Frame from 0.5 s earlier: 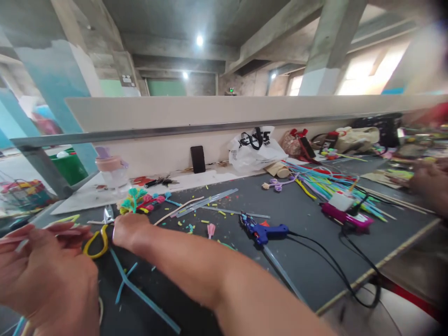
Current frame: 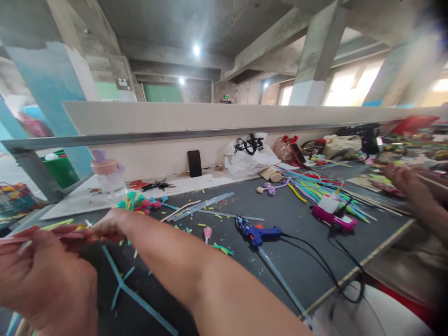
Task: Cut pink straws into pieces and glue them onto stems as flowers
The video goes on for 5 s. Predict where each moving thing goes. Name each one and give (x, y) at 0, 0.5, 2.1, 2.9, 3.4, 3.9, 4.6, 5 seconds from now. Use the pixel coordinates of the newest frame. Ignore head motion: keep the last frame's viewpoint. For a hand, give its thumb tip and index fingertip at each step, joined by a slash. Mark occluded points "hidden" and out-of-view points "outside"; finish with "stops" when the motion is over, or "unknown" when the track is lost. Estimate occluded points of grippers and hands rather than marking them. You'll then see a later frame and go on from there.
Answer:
red and yellow scissors: (134, 223) (188, 200) (266, 235) (281, 237) (262, 256) (291, 228) (277, 235) (256, 247)
long pink straw: hidden (81, 227) (146, 209) (256, 262) (144, 291) (253, 306) (190, 295) (190, 324)

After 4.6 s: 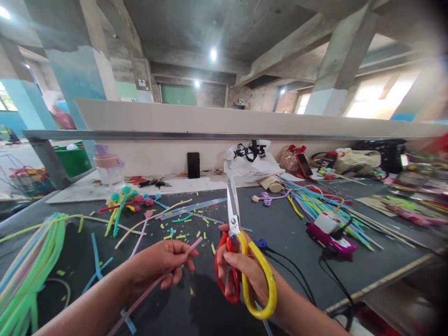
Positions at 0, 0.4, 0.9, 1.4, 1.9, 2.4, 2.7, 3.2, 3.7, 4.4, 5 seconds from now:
red and yellow scissors: (237, 241) (223, 250) (224, 255) (223, 254) (222, 251) (222, 252) (221, 251) (221, 251) (222, 253) (226, 247) (211, 273)
long pink straw: (150, 287) (145, 315) (144, 313) (155, 306) (156, 303) (152, 303) (152, 303) (159, 296) (162, 303) (166, 286) (154, 288)
pink flower with stem: (141, 234) (141, 234) (134, 233) (143, 223) (147, 221) (143, 225) (143, 224) (146, 222) (138, 232) stops
left hand: (229, 253)/(232, 257) (239, 273)/(236, 287) (179, 227)/(172, 236) (185, 219)/(182, 228) (185, 222)/(182, 229) (180, 225)/(178, 232) (184, 226)/(179, 231) (184, 224)/(187, 212) (225, 260)/(233, 263) (226, 242)/(221, 251) (213, 231)/(207, 242)
right hand: (263, 251)/(262, 224) (245, 256)/(249, 236) (243, 262)/(243, 242) (244, 266)/(246, 242) (244, 269)/(246, 242) (243, 269)/(245, 242) (244, 270)/(245, 243) (243, 271)/(247, 244) (244, 272)/(246, 243) (251, 259)/(245, 246) (246, 274)/(239, 282)

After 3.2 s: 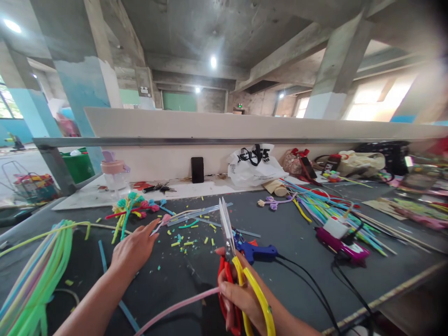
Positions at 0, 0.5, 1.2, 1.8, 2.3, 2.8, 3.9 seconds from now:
red and yellow scissors: (232, 259) (233, 262) (238, 256) (225, 284) (222, 291) (223, 290) (230, 270)
long pink straw: (171, 308) (176, 316) (178, 297) (167, 300) (170, 303) (169, 305) (185, 278)
pink flower with stem: (155, 230) (148, 241) (148, 241) (148, 241) (148, 241) (148, 241) (163, 224)
left hand: (192, 231)/(194, 218) (237, 269)/(244, 272) (237, 250)/(231, 260) (224, 239)/(218, 251) (228, 246)/(223, 257) (228, 248)/(224, 257) (198, 226)/(197, 226)
right hand: (257, 281)/(257, 252) (258, 282)/(257, 251) (265, 269)/(256, 254) (262, 285)/(252, 293) (247, 305)/(254, 295) (249, 302)/(253, 295) (262, 271)/(255, 276)

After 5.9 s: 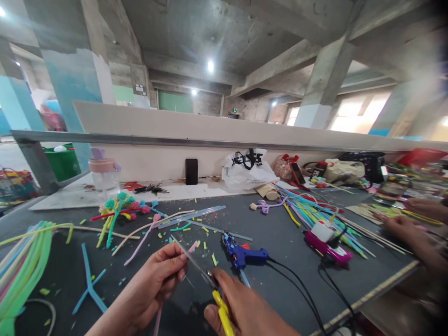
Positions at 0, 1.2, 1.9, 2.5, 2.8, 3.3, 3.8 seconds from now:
red and yellow scissors: (216, 295) (221, 272) (218, 279) (214, 288) (214, 288) (217, 280) (217, 286)
long pink straw: (159, 315) (170, 314) (158, 318) (155, 322) stops
right hand: (246, 314)/(245, 284) (252, 272)/(250, 282) (252, 277)/(245, 284) (246, 291)/(243, 294) (245, 290)/(244, 298) (251, 277)/(250, 300) (249, 281)/(247, 295)

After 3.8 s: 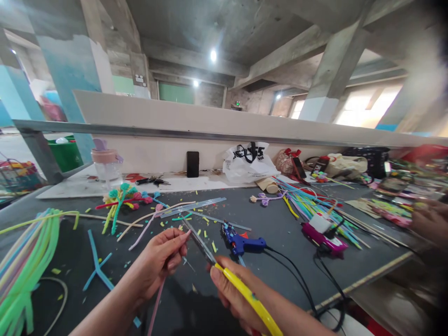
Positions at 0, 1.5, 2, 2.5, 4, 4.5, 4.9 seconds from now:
right hand: (248, 263)/(246, 276) (245, 265)/(251, 288) (242, 274)/(251, 288) (245, 271)/(245, 278) (247, 273)/(255, 287) (247, 280)/(248, 284) (249, 270)/(251, 280)

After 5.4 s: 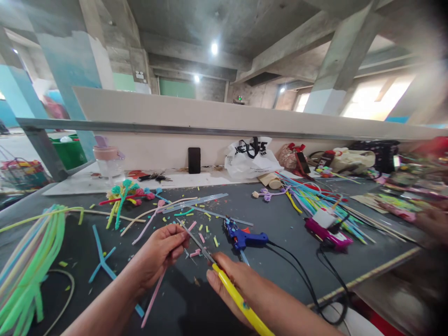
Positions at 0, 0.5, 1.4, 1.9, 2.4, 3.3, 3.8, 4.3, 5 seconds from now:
red and yellow scissors: (216, 267) (215, 268) (216, 266) (219, 260) (227, 245) (220, 263) (217, 263) (213, 264) (221, 258)
long pink straw: (160, 279) (160, 279) (163, 275) (161, 275) (192, 243) (166, 265) (168, 264) (169, 268) (171, 266)
left hand: (226, 230)/(224, 239) (228, 232)/(224, 243) (224, 233)/(222, 236) (227, 231)/(221, 238) (225, 243)/(223, 253) (223, 224)/(222, 232) (226, 226)/(221, 237) (228, 229)/(225, 239) (228, 229)/(227, 235)
right hand: (248, 275)/(249, 275) (248, 273)/(251, 277) (246, 271)/(249, 278) (246, 259)/(255, 273) (259, 243)/(256, 256) (250, 266)/(249, 269) unknown

